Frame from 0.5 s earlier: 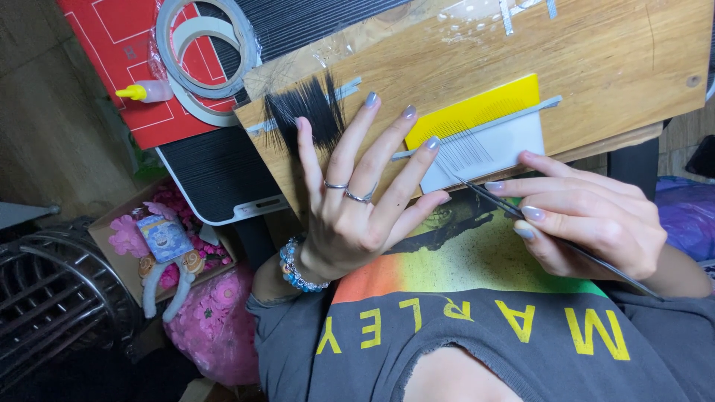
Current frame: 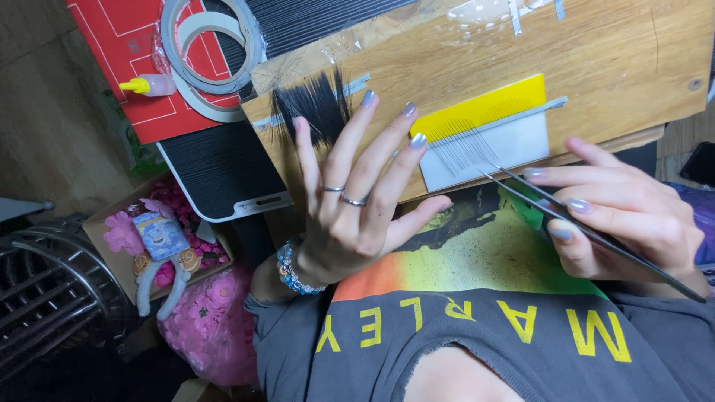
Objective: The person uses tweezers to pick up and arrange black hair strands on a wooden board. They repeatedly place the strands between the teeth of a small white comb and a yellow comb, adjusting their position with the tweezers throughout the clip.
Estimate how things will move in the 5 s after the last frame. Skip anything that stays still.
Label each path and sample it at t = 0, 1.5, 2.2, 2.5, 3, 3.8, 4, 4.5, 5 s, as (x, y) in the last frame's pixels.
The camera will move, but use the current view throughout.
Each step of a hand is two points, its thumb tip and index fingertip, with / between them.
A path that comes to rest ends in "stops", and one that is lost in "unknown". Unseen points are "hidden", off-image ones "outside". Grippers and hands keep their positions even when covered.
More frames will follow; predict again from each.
black pointed tweezers: (592, 232) (457, 231) (539, 157) (548, 166) (529, 161) (670, 93) (679, 73) (683, 75) (632, 195)
left hand: (458, 188)/(417, 149) (326, 266)/(265, 221) (339, 255)/(284, 214) (347, 251)/(290, 211) (347, 248)/(290, 209) (348, 254)/(294, 211) (351, 253)/(293, 209) (355, 250)/(294, 207) (421, 234)/(377, 191)
right hand: (561, 227)/(573, 203) (426, 211)/(430, 207) (502, 136)/(520, 134) (513, 143)/(527, 142) (498, 136)/(510, 141) (648, 71)/(665, 77) (656, 47)/(670, 57) (662, 53)/(675, 53) (601, 186)/(615, 179)

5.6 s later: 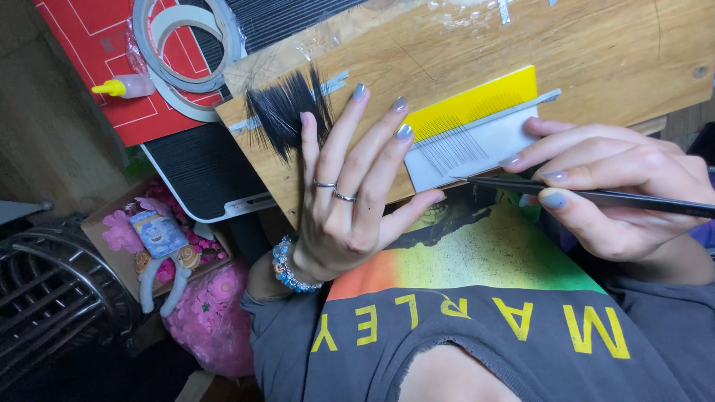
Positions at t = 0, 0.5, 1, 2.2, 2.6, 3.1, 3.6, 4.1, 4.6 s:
black pointed tweezers: (592, 195) (584, 196) (578, 194) (577, 195) (578, 196) (577, 192) stops
left hand: (451, 179)/(401, 142) (447, 179)/(403, 145) (451, 180)/(403, 145) (453, 179)/(404, 144) (453, 180)/(405, 144) (452, 179)/(405, 145) (453, 177)/(409, 145) (452, 179)/(412, 145) (449, 181)/(421, 149)
right hand: (551, 190)/(562, 185) (541, 187)/(552, 183) (541, 187)/(550, 182) (539, 189)/(552, 186) (537, 189)/(549, 185) (537, 184)/(546, 182) stops

